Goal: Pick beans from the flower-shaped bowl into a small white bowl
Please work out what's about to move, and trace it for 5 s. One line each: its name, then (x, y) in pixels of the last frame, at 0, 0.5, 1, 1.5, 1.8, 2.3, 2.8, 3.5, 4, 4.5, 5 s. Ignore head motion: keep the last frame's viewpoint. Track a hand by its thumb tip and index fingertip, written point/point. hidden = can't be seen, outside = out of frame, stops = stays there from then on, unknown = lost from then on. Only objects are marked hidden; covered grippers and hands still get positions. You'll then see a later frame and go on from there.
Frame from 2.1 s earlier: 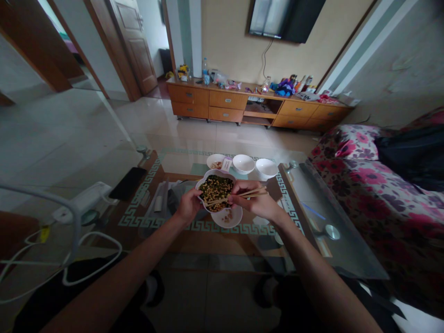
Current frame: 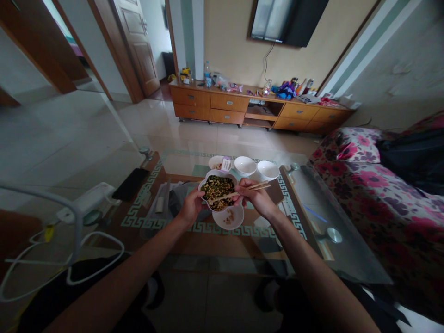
flower-shaped bowl of beans: (219, 191) (209, 188) (217, 192) (216, 195) (216, 197) (217, 197) (218, 196) (221, 199) stops
pair of wooden chopsticks: (240, 191) (261, 198) (275, 193) (257, 201) (254, 207) stops
left hand: (205, 192)/(211, 185) (196, 193)/(202, 186) (204, 198)/(207, 192) (202, 199)/(206, 194) (202, 201)/(206, 196) (204, 201)/(208, 197) (207, 203)/(209, 197) (209, 207)/(212, 194) stops
right hand: (233, 187)/(240, 193) (253, 193)/(260, 200) (264, 188)/(268, 195) (248, 197)/(252, 204) (244, 206)/(248, 211) (245, 204)/(250, 211) (247, 202)/(251, 209) (245, 208)/(250, 215) stops

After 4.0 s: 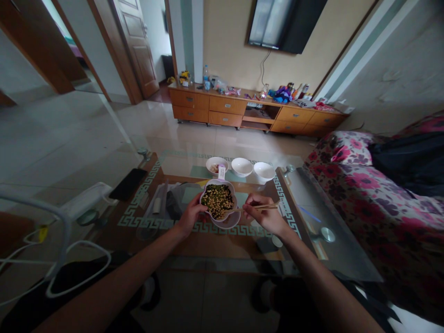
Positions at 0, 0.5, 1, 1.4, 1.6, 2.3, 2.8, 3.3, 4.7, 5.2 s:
flower-shaped bowl of beans: (218, 200) (218, 201) (219, 200) (218, 195) (218, 192) stops
left hand: (207, 208)/(210, 194) (207, 209)/(210, 194) (208, 208)/(211, 193) (208, 203)/(210, 191) (209, 201)/(210, 188) (208, 199)/(208, 185) (208, 199)/(208, 184) (208, 200)/(207, 183) (207, 199)/(207, 184) (207, 199)/(209, 187)
right hand: (242, 206)/(247, 213) (240, 206)/(246, 213) (241, 206)/(245, 213) (242, 203)/(246, 210) (240, 205)/(245, 210) (244, 201)/(248, 207) (245, 199)/(250, 203) (244, 201)/(248, 205) (244, 199)/(249, 205) (247, 197)/(252, 203)

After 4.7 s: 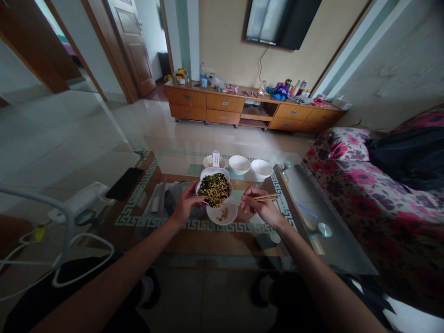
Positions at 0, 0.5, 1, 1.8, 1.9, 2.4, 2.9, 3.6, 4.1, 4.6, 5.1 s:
flower-shaped bowl of beans: (214, 189) (214, 189) (207, 191) (184, 204) (185, 203) (193, 203) (202, 204) (213, 208) stops
pair of wooden chopsticks: (250, 198) (252, 198) (261, 188) (235, 196) (235, 194) (254, 186) (272, 179) (248, 203) (238, 214) (240, 214) (231, 222)
small white bowl: (222, 212) (222, 212) (222, 212) (222, 208) (224, 208) (243, 196) (248, 194) stops
left hand: (204, 197)/(204, 182) (204, 197)/(205, 185) (191, 196)/(193, 191) (170, 211)/(175, 200) (171, 211)/(177, 199) (180, 210)/(179, 193) (192, 209)/(189, 193) (204, 217)/(199, 201) (200, 225)/(203, 201) (201, 222)/(200, 213) (214, 229)/(204, 219)
right hand: (240, 196)/(245, 202) (243, 194)/(248, 200) (256, 182)/(258, 188) (234, 200)/(234, 206) (235, 199)/(235, 205) (255, 192)/(254, 199) (274, 181)/(273, 183) (240, 195)/(242, 210) (236, 211)/(237, 215) (234, 211)/(237, 217) (224, 219)/(226, 223)

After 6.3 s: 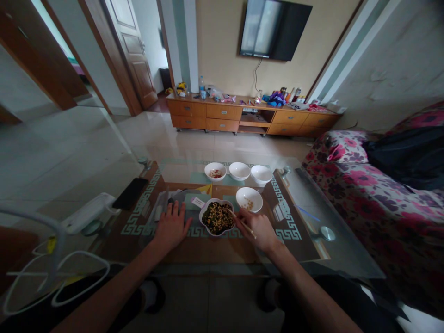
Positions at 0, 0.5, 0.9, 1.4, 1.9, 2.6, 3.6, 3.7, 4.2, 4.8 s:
pair of wooden chopsticks: (241, 222) (237, 227) (244, 224) (241, 224) (238, 227) (243, 223) (246, 221) (252, 218) (266, 207) (266, 207)
right hand: (235, 218)/(239, 224) (231, 224)/(232, 228) (239, 222)/(237, 223) (236, 222)/(236, 226) (234, 225)/(234, 227) (238, 219)/(240, 223) (242, 218)/(244, 222) (247, 215)/(249, 218) (262, 207)/(264, 210) (260, 206)/(263, 209)

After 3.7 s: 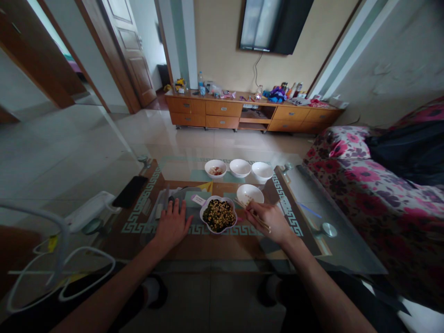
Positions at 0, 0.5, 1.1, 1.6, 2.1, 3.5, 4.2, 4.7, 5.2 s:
pair of wooden chopsticks: (253, 215) (267, 204) (267, 203) (264, 201) (258, 189) (273, 192) (270, 192) (276, 191) (302, 190)
black smartphone: (130, 191) (130, 191) (130, 191) (130, 191) (130, 191) (141, 202) stops
left hand: (189, 215)/(183, 201) (189, 215)/(183, 201) (190, 215)/(183, 201) (189, 215)/(183, 201) (189, 217)/(185, 202) (151, 189)/(142, 190) (141, 195)/(144, 185) (144, 189)/(144, 186) (135, 196)/(133, 193)
right hand: (248, 212)/(250, 215) (263, 203)/(265, 206) (261, 202)/(263, 206) (259, 200)/(261, 204) (249, 184)/(251, 189) (265, 187)/(263, 192) (263, 188)/(262, 193) (265, 186)/(266, 192) (288, 184)/(289, 191)

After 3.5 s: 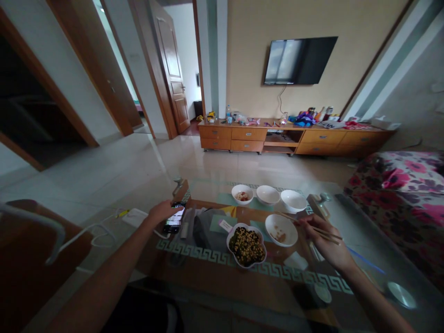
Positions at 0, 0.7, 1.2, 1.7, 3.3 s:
pair of wooden chopsticks: (312, 228) (309, 228) (317, 228) (352, 232) (324, 234)
left hand: (183, 208)/(176, 208) (175, 212)/(178, 203) (178, 207)/(178, 204) (171, 213)/(169, 210) (176, 208)/(173, 208)
right hand: (302, 220)/(299, 226) (299, 222)/(298, 227) (302, 220)/(302, 226) (332, 222)/(333, 229) (312, 230)/(315, 236)

